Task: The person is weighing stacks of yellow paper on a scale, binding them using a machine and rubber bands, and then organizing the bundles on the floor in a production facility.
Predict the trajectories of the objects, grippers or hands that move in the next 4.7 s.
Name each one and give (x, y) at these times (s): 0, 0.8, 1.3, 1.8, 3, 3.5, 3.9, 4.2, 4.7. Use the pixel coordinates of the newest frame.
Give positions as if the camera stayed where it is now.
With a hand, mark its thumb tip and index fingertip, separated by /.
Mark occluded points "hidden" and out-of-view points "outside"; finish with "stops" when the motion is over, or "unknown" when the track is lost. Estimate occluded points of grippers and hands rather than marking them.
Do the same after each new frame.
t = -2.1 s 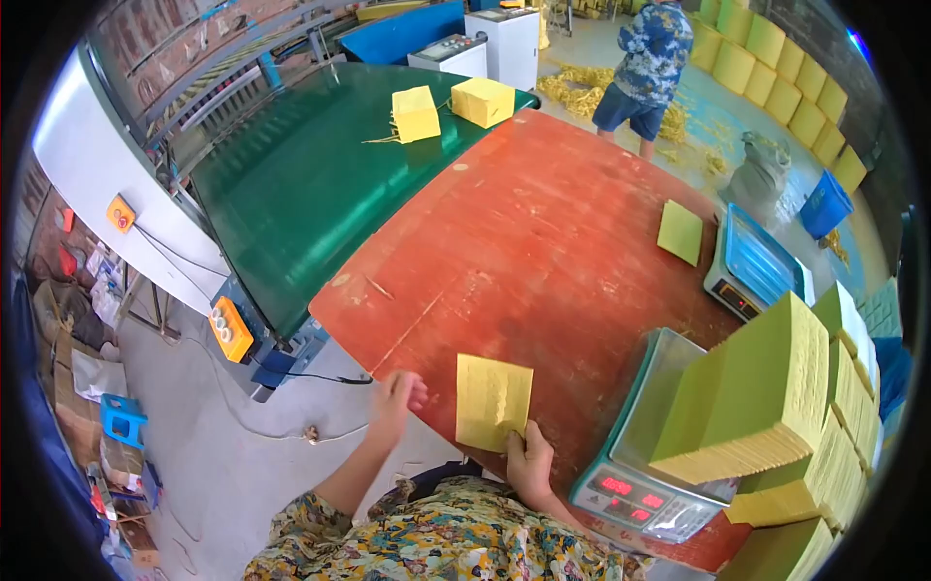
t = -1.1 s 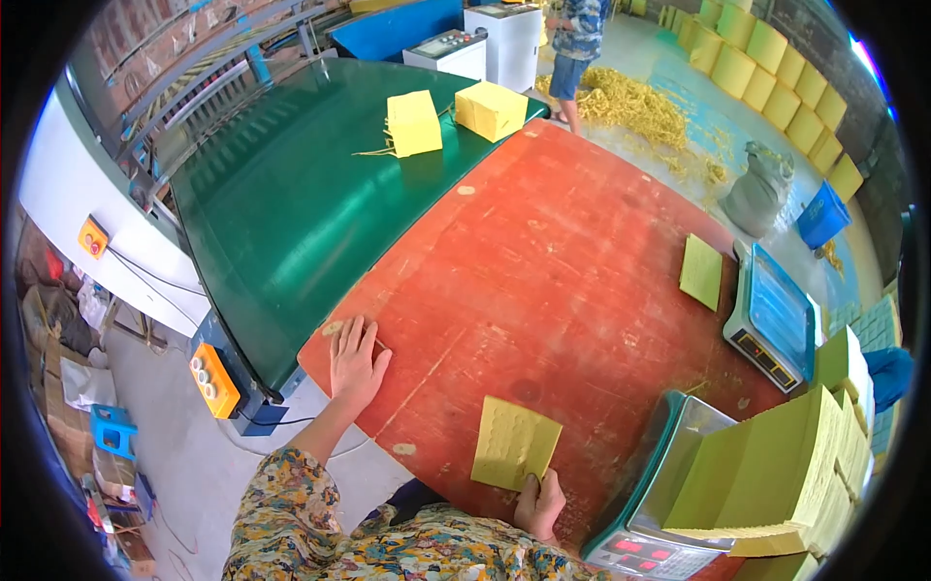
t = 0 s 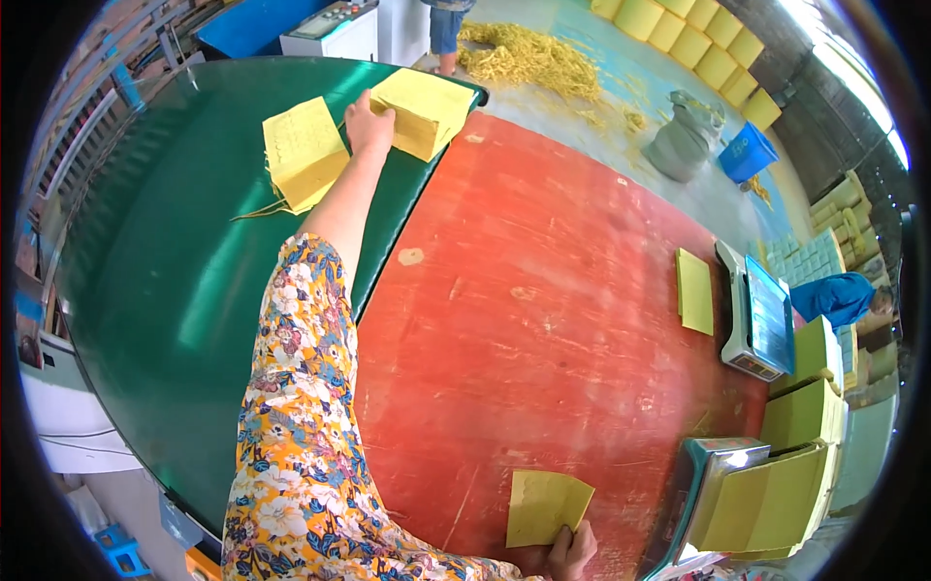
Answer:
thin sheaf of yellow paper: (545, 508) (547, 511) (523, 505) (513, 499) (537, 512) stops
left hand: (388, 112)/(365, 92) (380, 107)/(359, 97) (366, 123)/(359, 109) (338, 100)/(334, 87) (375, 116)/(359, 94) (372, 119)/(350, 98) (384, 124)/(373, 121) (390, 126)/(372, 120) (384, 126)/(375, 102)
right hand: (572, 525)/(568, 532) (569, 530)/(568, 529) (546, 527)/(548, 520) (536, 526)/(540, 511) (565, 531)/(562, 529) stops

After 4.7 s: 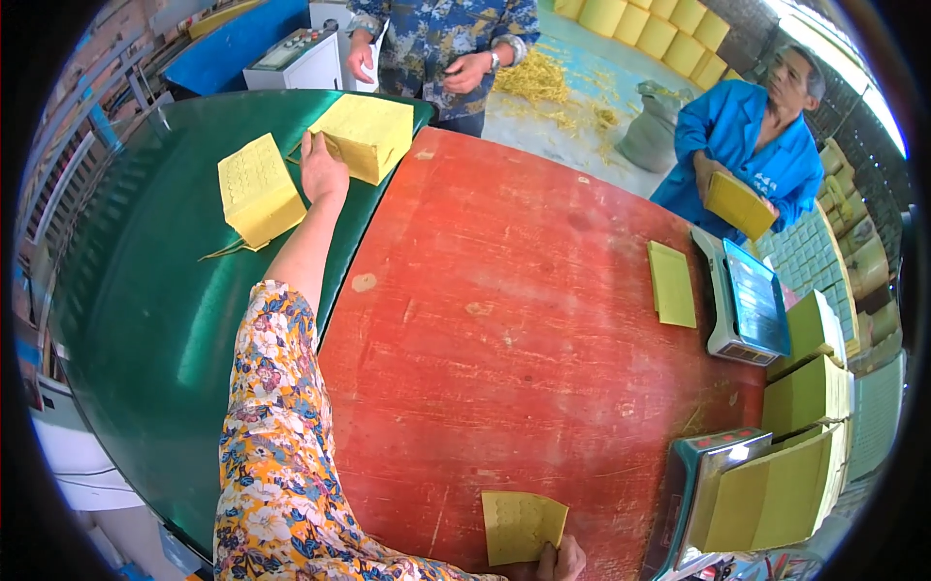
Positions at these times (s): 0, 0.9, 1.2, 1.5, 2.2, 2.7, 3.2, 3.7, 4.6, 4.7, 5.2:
thin sheaf of yellow paper: (522, 526) (518, 515) (521, 508) (530, 498) outside (496, 572) (516, 558) (519, 555) (519, 561) stops
left hand: (332, 154)/(321, 131) (352, 196)/(336, 162) (434, 495)/(433, 477) (466, 544)/(454, 508) outside (455, 576)/(456, 572) (465, 570)/(469, 565) (465, 571)/(472, 560) (471, 572)/(477, 561) stops
right hand: (556, 543)/(552, 542) (549, 538)/(549, 533) (551, 530)/(549, 524) (548, 523)/(545, 522) outside (527, 579)/(520, 573) (541, 573)/(535, 564) stops

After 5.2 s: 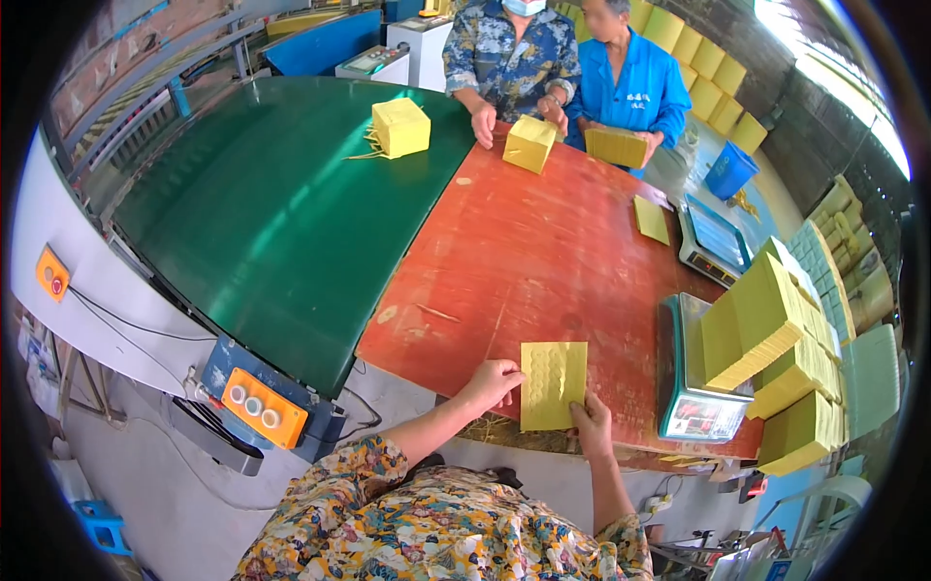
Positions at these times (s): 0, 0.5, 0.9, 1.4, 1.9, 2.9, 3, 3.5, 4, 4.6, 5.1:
thin sheaf of yellow paper: (553, 385) (550, 386) (545, 384) (566, 407) (583, 428) (575, 391) (589, 387) (805, 293) (782, 286) (775, 284) (770, 283)
left hand: (524, 375)/(524, 382) (522, 378)/(518, 386) (520, 381)/(519, 388) (537, 409)/(537, 415) (559, 438)/(558, 445) (547, 405)/(547, 414) (561, 401)/(559, 409) (790, 271)/(782, 273) (774, 268)/(767, 275) (770, 270)/(761, 277) (758, 266)/(751, 262)
right hand: (574, 405)/(569, 391) (572, 406)/(567, 397) (569, 402)/(565, 397) (598, 423)/(592, 425) (611, 440)/(607, 441) (605, 411)/(601, 405) (621, 411)/(619, 404) (818, 320)/(824, 294) (795, 300)/(792, 284) (785, 299)/(784, 287) (785, 301)/(780, 290)

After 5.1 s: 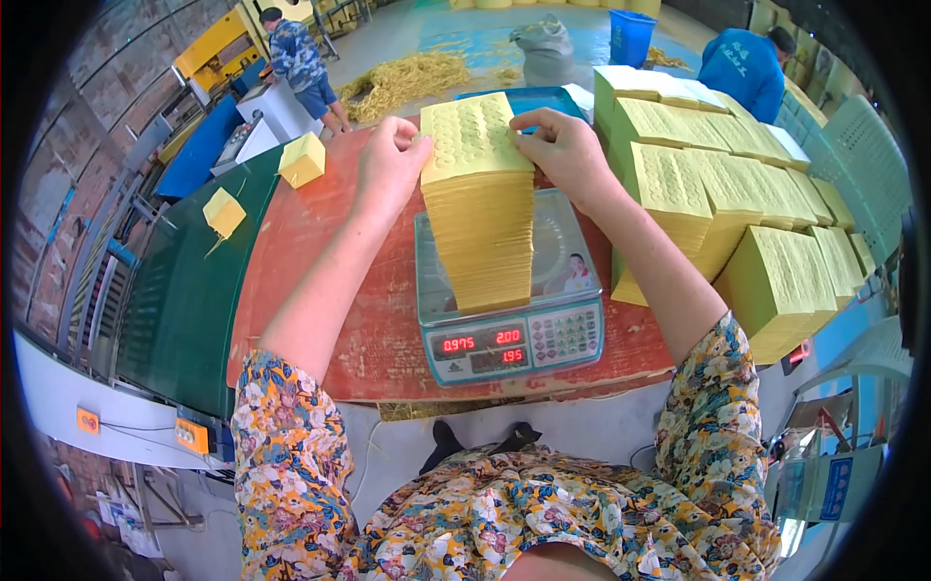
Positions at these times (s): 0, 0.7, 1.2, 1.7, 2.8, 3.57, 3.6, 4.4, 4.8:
tall stack of yellow paper: (482, 225) (482, 225) (482, 225) (482, 225) (486, 202) (477, 235) (479, 234) (570, 280) (693, 318)
left hand: (425, 137)/(418, 138) (347, 321)/(331, 306) (334, 365)/(321, 347) (335, 362)/(324, 344) (458, 141)/(473, 157) (441, 166)/(466, 183) (441, 164)/(467, 181) (499, 221)/(529, 234) (683, 295)/(677, 303)
right hand: (516, 139)/(516, 130) (523, 343)/(511, 336) (394, 396)/(391, 389) (396, 395)/(395, 389) (533, 156)/(516, 147) (562, 282)/(563, 257) (569, 298)/(572, 274) (608, 368)/(590, 348) (690, 385)/(670, 370)

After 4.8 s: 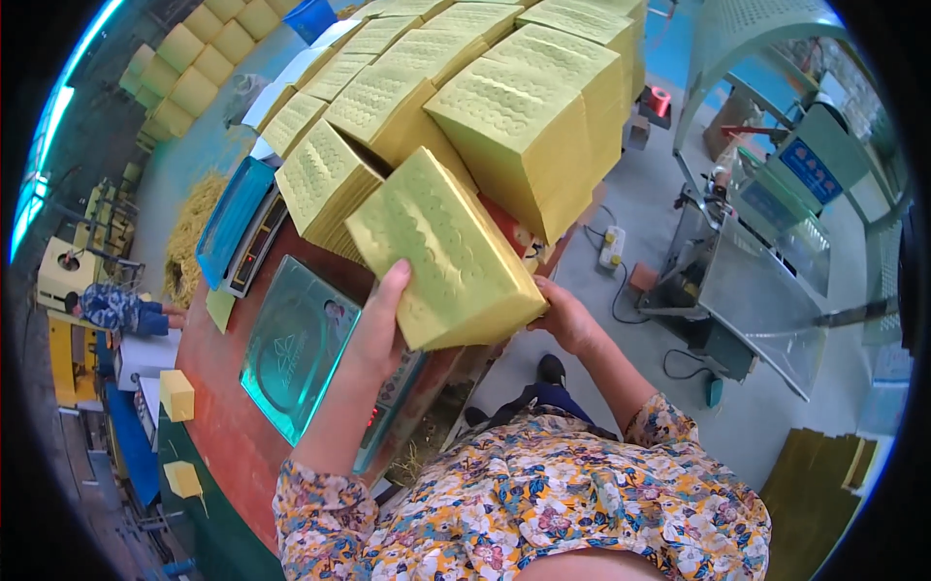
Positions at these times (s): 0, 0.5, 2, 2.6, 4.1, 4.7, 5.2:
tall stack of yellow paper: (444, 259) (479, 238) (771, 263) (790, 281) stops
left hand: (400, 263)/(426, 255) (432, 259)/(449, 248) (782, 252)/(767, 253) (818, 310)/(838, 274) (757, 381)/(779, 340) (734, 425)/(750, 392) (558, 483)/(540, 473)
right hand: (539, 280)/(512, 284) (539, 268)/(519, 264) (763, 317)/(753, 318) (738, 377)/(733, 369) (746, 364)/(749, 353) (714, 430)/(707, 428) (618, 421)/(607, 419)

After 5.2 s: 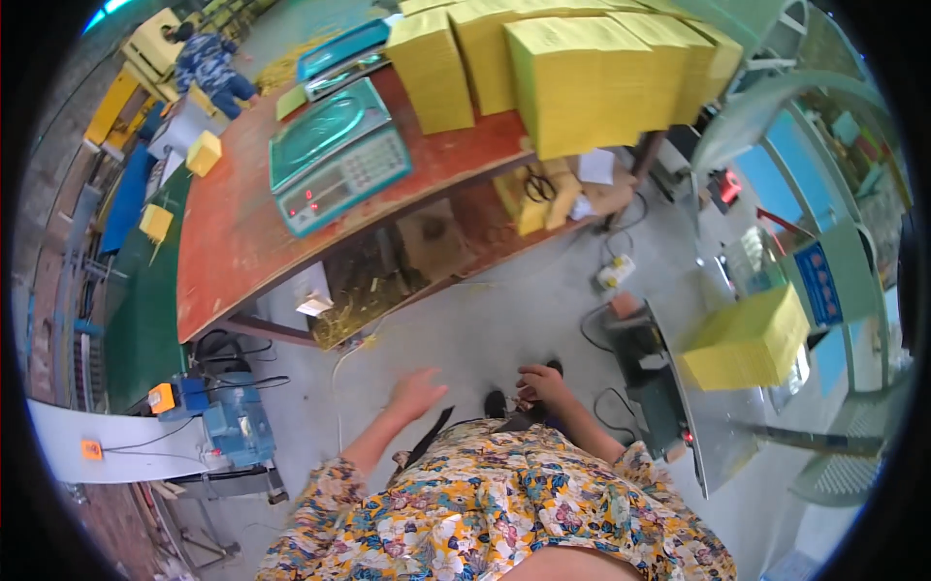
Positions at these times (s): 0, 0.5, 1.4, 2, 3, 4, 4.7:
left hand: (437, 389)/(429, 372) (458, 207)/(457, 163) (461, 206)/(459, 173) (462, 209)/(460, 176) (419, 187)/(419, 147) (441, 230)/(440, 202) (460, 207)/(459, 172)
right hand: (524, 375)/(516, 371) (589, 202)/(588, 205) (382, 92)/(384, 94) (374, 79)/(379, 78) (576, 177)/(586, 185) (499, 84)/(508, 74) (561, 163)/(558, 161)

